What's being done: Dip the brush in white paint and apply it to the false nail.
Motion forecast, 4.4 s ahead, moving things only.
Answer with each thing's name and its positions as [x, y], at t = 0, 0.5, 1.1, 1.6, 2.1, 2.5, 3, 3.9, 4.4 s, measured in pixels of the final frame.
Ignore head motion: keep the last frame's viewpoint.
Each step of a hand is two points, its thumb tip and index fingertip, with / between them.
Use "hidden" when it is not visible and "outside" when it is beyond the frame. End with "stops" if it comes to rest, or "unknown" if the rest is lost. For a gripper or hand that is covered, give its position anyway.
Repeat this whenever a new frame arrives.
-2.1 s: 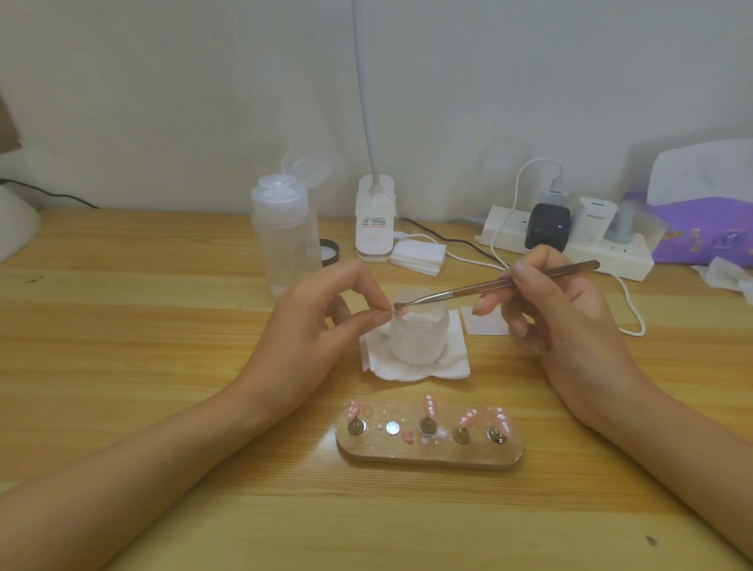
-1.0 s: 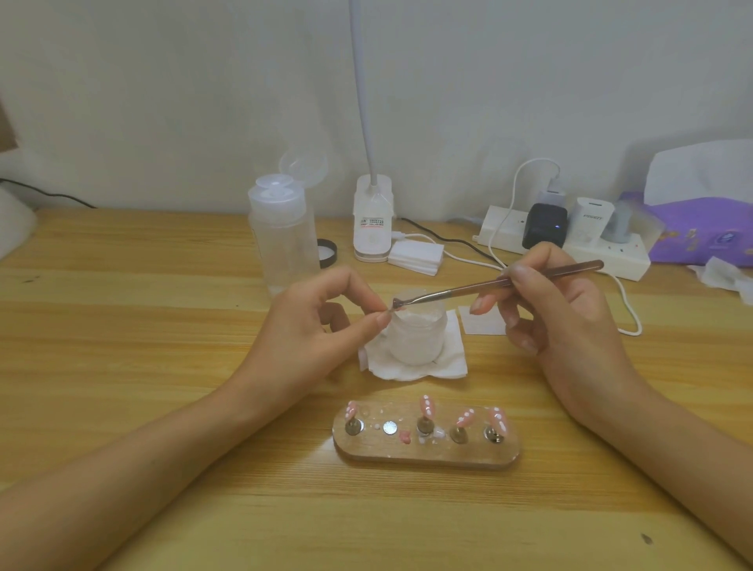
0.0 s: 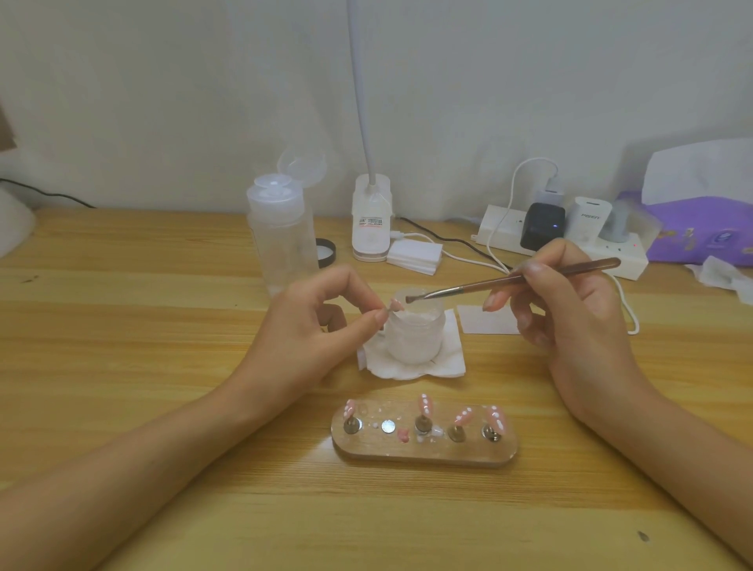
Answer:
pink dotted false nail on metal holder: [395, 305] [395, 306] [395, 305] [395, 306] [396, 306] [394, 307] [358, 245] [390, 412] [389, 413]
left hand: [389, 314]/[376, 320] [389, 315]/[375, 321] [390, 313]/[375, 321] [388, 313]/[376, 317] [387, 315]/[377, 317] [386, 314]/[377, 316] [355, 258]/[352, 255] [408, 434]/[409, 428] [439, 434]/[433, 419]

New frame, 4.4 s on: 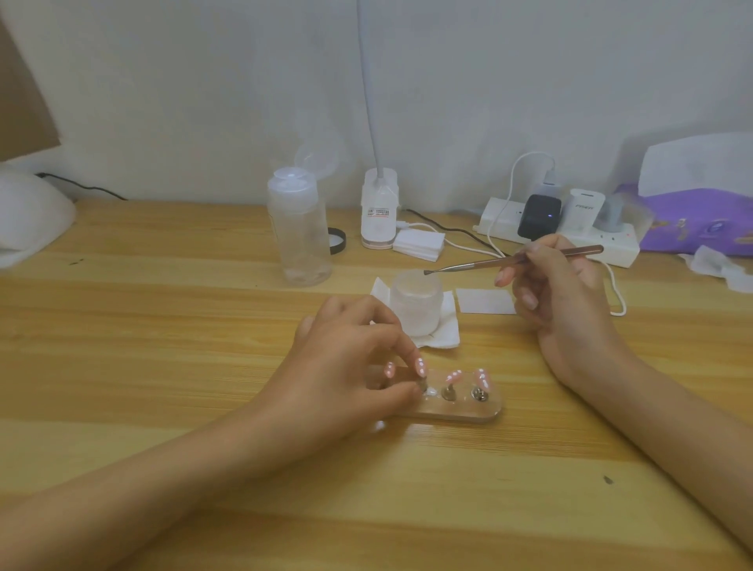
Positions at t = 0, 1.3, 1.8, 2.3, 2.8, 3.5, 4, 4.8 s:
thin brown nail brush: [513, 260] [482, 255] [488, 261] [498, 261] [492, 268] [488, 262] [473, 272] [496, 262]
pink dotted false nail on metal holder: [420, 370] [379, 270] [386, 277] [395, 284] stops
left hand: [431, 392]/[427, 380] [382, 280]/[380, 280] [382, 286]/[379, 283] [389, 295]/[382, 293] stops
right hand: [525, 243]/[530, 257] [473, 240]/[479, 255] [495, 242]/[499, 257] [514, 244]/[515, 257] [503, 248]/[508, 263] [475, 251]/[481, 264] [455, 265]/[463, 279] [510, 245]/[513, 258]

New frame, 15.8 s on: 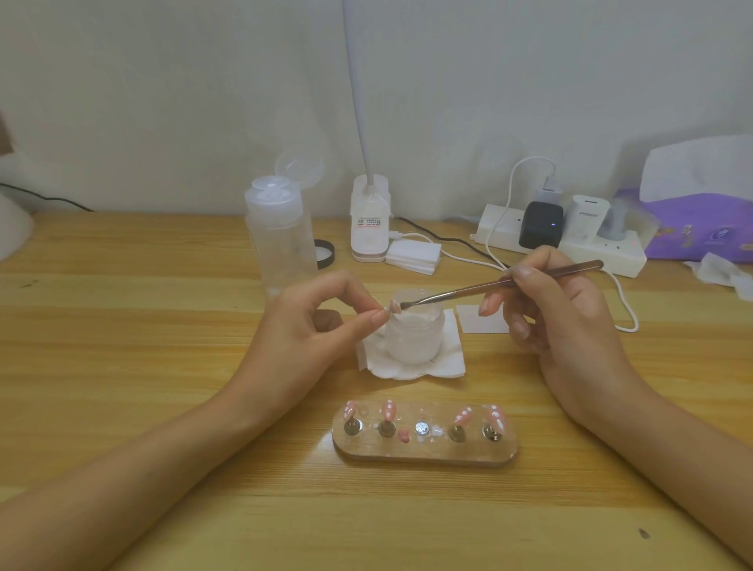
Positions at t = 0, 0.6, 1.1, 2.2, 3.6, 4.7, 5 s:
thin brown nail brush: [501, 284] [506, 286] [552, 257] [491, 288] [496, 288] [496, 287] [506, 280]
right hand: [511, 261]/[519, 282] [509, 264]/[519, 283] [554, 249]/[562, 254] [515, 269]/[515, 285] [507, 265]/[517, 288] [506, 262]/[518, 289] [519, 259]/[526, 283]

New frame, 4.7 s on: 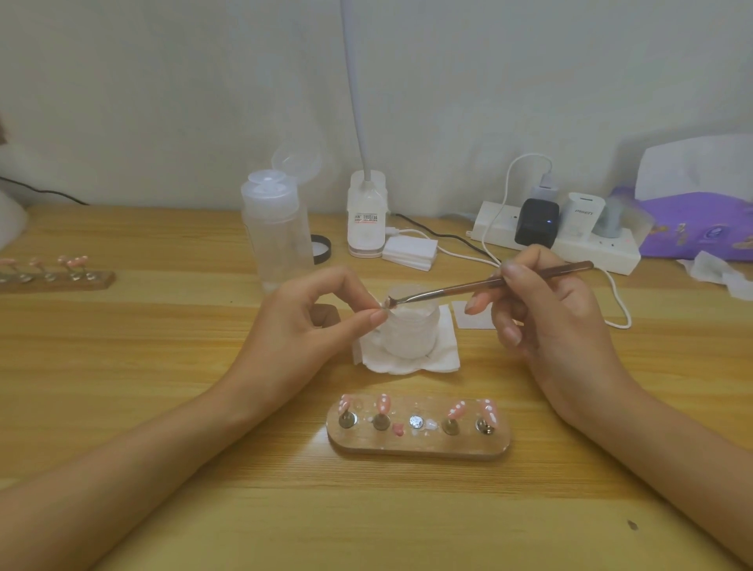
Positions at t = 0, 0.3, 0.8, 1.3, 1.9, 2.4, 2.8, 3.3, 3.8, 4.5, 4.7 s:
thin brown nail brush: [491, 283] [501, 276] [502, 282] [508, 278] [519, 280] [529, 278] [530, 275] [531, 274] [523, 277] [477, 277] [486, 269]
pink dotted false nail on metal holder: [389, 304] [390, 304] [389, 304] [344, 261] [436, 421] [414, 406] stops
pink dotted false nail on metal holder: [454, 413] [454, 413] [454, 413] [454, 413] [454, 413] [454, 413] [456, 412] [459, 419] [365, 237] [356, 267] [373, 274]
left hand: [386, 314]/[371, 320] [387, 315]/[370, 321] [386, 316]/[371, 322] [353, 273]/[350, 275] [454, 441]/[448, 432] [437, 424]/[434, 419] [463, 438]/[455, 410] [464, 430]/[459, 422] [388, 242]/[378, 247] [363, 273]/[363, 279] [367, 282]/[375, 282]
right hand: [501, 257]/[513, 285] [514, 255]/[521, 279] [510, 257]/[520, 283] [520, 258]/[524, 277] [532, 257]/[538, 278] [540, 252]/[543, 274] [541, 253]/[544, 272] [544, 251]/[545, 270] [536, 249]/[539, 274] [457, 263]/[463, 286] [482, 247]/[485, 273]

